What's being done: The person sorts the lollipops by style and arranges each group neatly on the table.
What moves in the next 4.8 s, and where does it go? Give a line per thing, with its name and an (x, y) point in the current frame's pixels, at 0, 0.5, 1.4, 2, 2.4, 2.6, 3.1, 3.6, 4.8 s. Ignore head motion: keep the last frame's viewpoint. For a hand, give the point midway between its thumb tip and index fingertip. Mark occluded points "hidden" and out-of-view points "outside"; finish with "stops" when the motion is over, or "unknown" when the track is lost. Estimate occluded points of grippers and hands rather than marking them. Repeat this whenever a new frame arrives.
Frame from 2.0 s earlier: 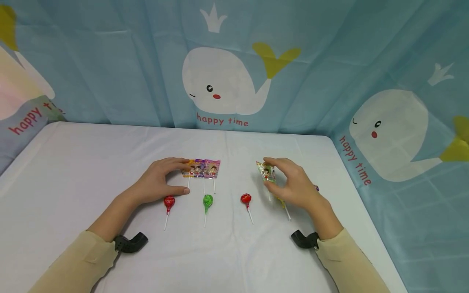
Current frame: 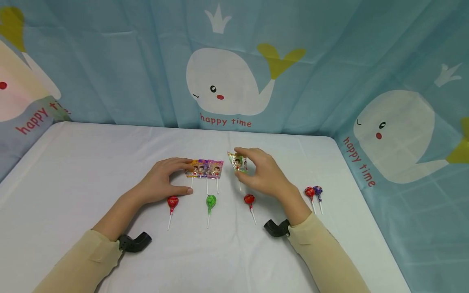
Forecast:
flat lollipop in green cartoon wrapper: (238, 164) (232, 163) (224, 166) stops
right hand: (231, 162) (224, 160) (217, 162) (217, 167) (217, 167) (217, 168) (216, 168) (217, 167) (207, 196)

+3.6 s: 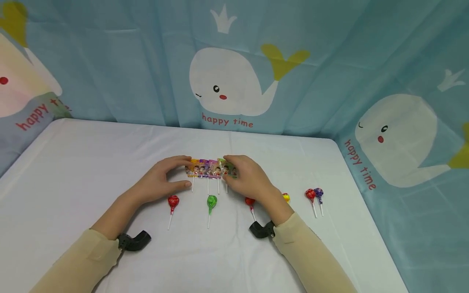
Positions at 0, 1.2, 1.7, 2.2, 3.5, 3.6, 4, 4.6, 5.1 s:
green round lollipop: (212, 205) (212, 205) (212, 205) (211, 206) (206, 204) (204, 204) (197, 204) (189, 206) (187, 206)
left hand: (186, 177) (168, 210) (167, 215) (168, 215) (171, 214) stops
right hand: (219, 167) (209, 197) (203, 210) (203, 213) (198, 211) (196, 212) (189, 212) (181, 214) (179, 214)

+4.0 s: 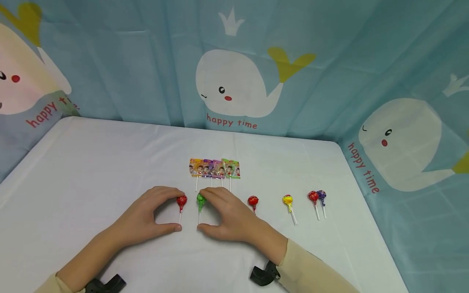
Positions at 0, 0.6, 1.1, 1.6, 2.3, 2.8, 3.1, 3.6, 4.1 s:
green round lollipop: (201, 203) (193, 205) stops
right hand: (193, 211) (185, 213) (183, 213) (184, 212) (185, 213) (187, 214) (189, 214) (195, 213) (214, 214)

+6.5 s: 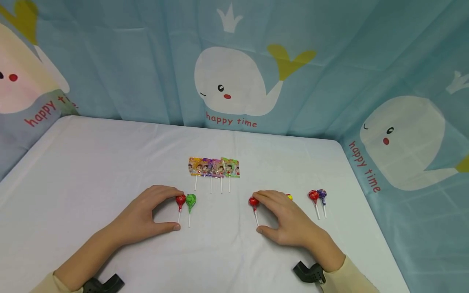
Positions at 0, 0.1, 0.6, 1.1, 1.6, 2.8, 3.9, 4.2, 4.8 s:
red round lollipop: (254, 205) (254, 205) (253, 206) (253, 206) (252, 206) (242, 196) (221, 191) (216, 192) (205, 197)
right hand: (251, 213) (251, 213) (249, 214) (249, 215) (248, 214) (236, 205) (215, 201) (209, 202) (198, 206)

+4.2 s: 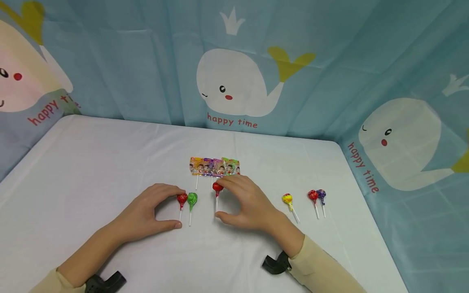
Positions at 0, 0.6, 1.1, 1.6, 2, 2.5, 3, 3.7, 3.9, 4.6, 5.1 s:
red round lollipop: (218, 190) (207, 196) (202, 201) stops
right hand: (211, 200) (200, 205) (195, 209) (195, 211) (194, 211) (195, 211) (195, 212) (205, 213) (207, 214) (228, 212) (247, 208)

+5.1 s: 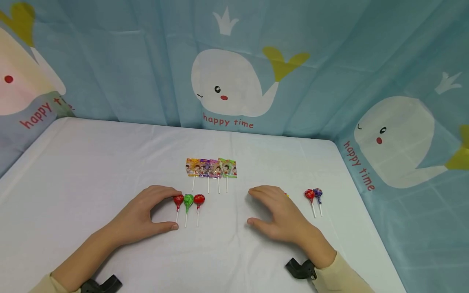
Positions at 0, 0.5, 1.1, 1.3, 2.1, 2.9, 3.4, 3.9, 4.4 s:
yellow round lollipop: (285, 202) (285, 202) (285, 202) (285, 202) (286, 203) (285, 202) (284, 199) (279, 195) (271, 191)
right hand: (244, 208) (261, 203) (273, 204) (276, 206) (281, 211) (280, 209) (278, 207) (273, 203) (265, 198)

